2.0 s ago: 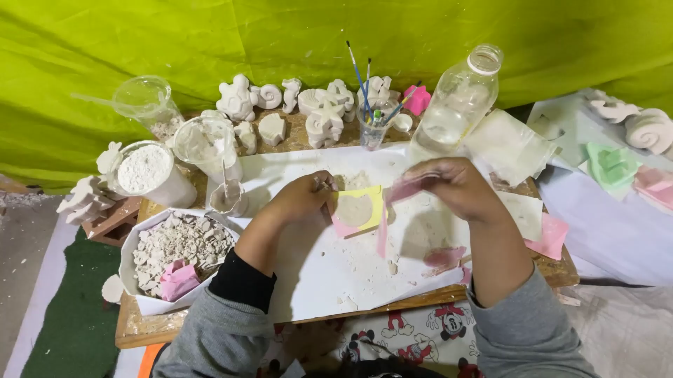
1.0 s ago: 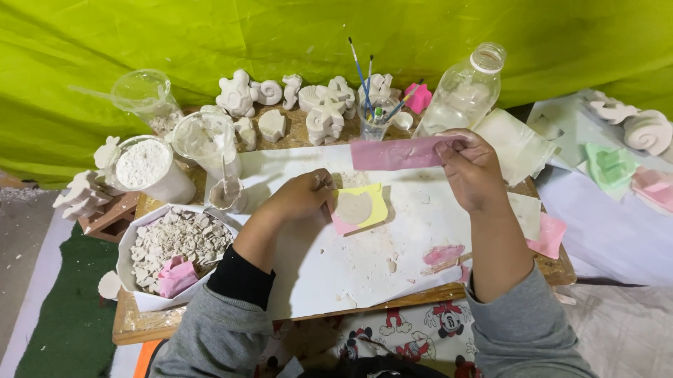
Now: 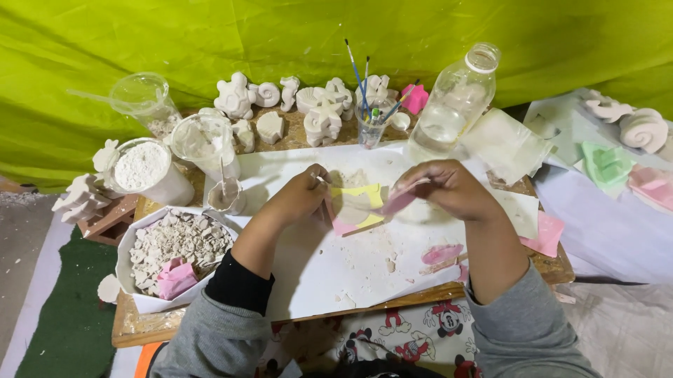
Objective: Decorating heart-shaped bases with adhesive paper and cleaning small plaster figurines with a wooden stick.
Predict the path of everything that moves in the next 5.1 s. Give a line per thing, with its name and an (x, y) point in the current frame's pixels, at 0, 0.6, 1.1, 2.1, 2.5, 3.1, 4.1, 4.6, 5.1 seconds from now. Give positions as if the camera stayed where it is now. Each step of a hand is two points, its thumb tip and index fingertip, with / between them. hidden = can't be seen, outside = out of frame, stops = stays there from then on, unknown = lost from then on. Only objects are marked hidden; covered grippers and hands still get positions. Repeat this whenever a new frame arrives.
pink paper strip: (389, 208) (406, 158) (402, 149) (390, 202) (397, 190) (392, 190) (398, 145) (399, 157) (401, 222)
left hand: (323, 189)/(331, 186) (331, 188)/(332, 181) (334, 189)/(334, 180) (334, 190)/(337, 188) (333, 188)/(336, 188) (325, 191)/(333, 188) (316, 196)/(329, 189) stops
right hand: (409, 190)/(401, 184) (436, 151)/(435, 138) (441, 146)/(440, 134) (406, 195)/(401, 186) (417, 178)/(410, 168) (424, 170)/(418, 156) (440, 145)/(438, 134) (429, 155)/(430, 146) (415, 212)/(409, 207)

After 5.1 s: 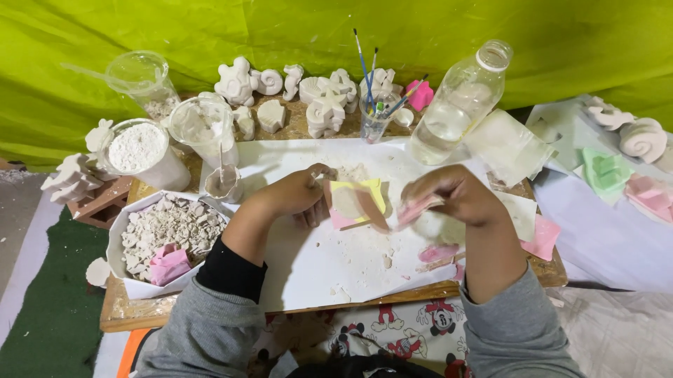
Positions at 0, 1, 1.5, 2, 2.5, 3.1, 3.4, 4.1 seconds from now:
pink paper strip: (402, 218) (391, 209) (403, 171) (408, 151) (398, 155) (401, 223) (394, 167) (407, 186)
left hand: (315, 193)/(329, 182) (323, 209)/(329, 177) (324, 206)/(325, 156) stops
right hand: (417, 209)/(411, 204) (416, 185)/(414, 178) (432, 164)/(431, 149) (446, 149)/(448, 141) (442, 151)/(443, 138) (413, 208)/(407, 202) (427, 163)/(425, 151) (434, 173)/(432, 159)

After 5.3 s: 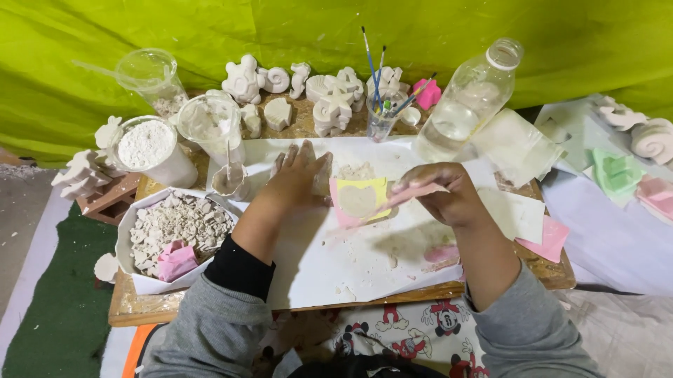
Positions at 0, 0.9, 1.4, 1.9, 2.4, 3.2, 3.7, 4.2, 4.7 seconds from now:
pink paper strip: (389, 204) (416, 185) (444, 148) (419, 147) (418, 169) (406, 175) (420, 178) (413, 190) (415, 166)
right hand: (412, 191)/(410, 183) (441, 167)/(443, 156) (472, 139)/(474, 131) (466, 141)/(465, 132) (442, 161)/(443, 151) (454, 159)/(451, 149) (451, 162)/(449, 151) (443, 164)/(442, 154) (451, 155)/(448, 144)

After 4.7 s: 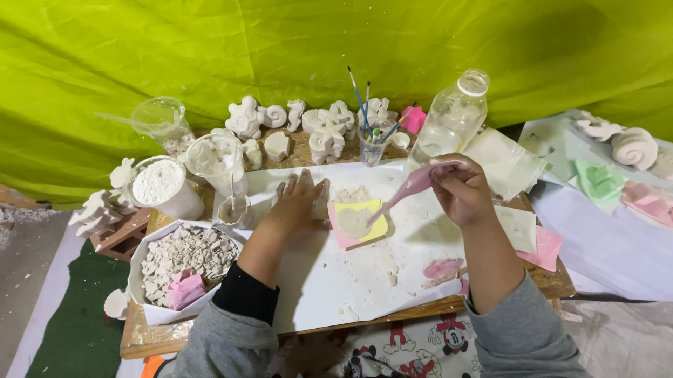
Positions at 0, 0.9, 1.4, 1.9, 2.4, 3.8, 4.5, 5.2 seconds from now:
pink paper strip: (408, 188) (407, 204) (402, 215) (406, 225) (403, 185) (405, 231) (397, 227) (415, 234)
right hand: (440, 176)/(436, 165) (431, 186)/(426, 177) (424, 190)/(417, 186) (424, 198)/(421, 192) (435, 177)/(431, 170) (417, 211)/(412, 207) (426, 214)/(418, 203) (434, 214)/(429, 207)

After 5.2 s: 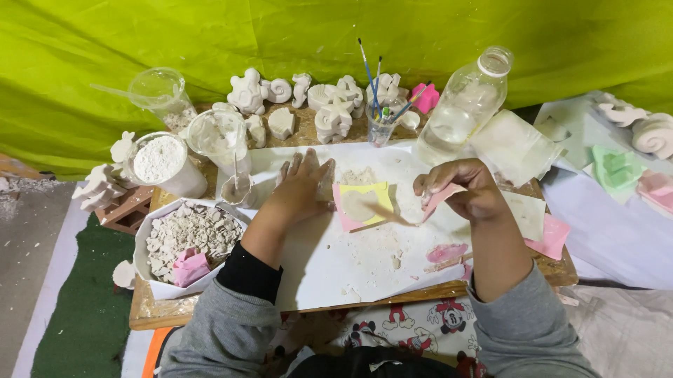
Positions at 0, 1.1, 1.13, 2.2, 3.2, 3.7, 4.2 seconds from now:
pink paper strip: (422, 217) (408, 159) (411, 170) (409, 216) (407, 157) (409, 152) (401, 183)
right hand: (443, 197)/(438, 190) (455, 150)/(456, 144) (449, 159)/(449, 154) (423, 192)/(426, 186) (448, 147)/(449, 138) (448, 147)/(451, 139) (434, 170)/(434, 163)

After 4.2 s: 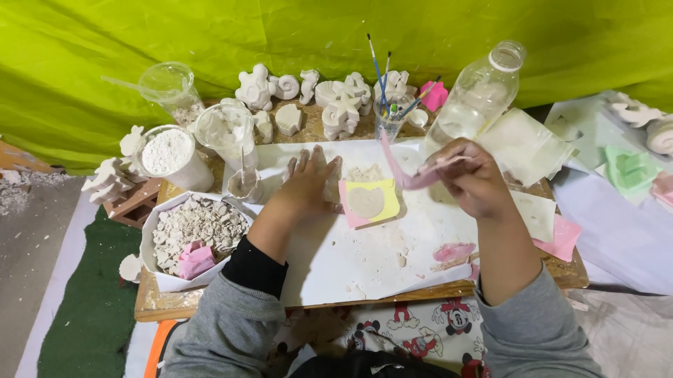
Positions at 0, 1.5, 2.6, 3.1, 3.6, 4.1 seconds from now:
pink paper strip: (408, 181) (419, 214) (437, 160) (420, 146) (404, 166) (404, 187)
right hand: (442, 168)/(442, 161) (432, 191)/(432, 186) (462, 150)/(468, 144) (465, 141)/(473, 137) (448, 158)/(453, 151) (440, 176)/(443, 169)

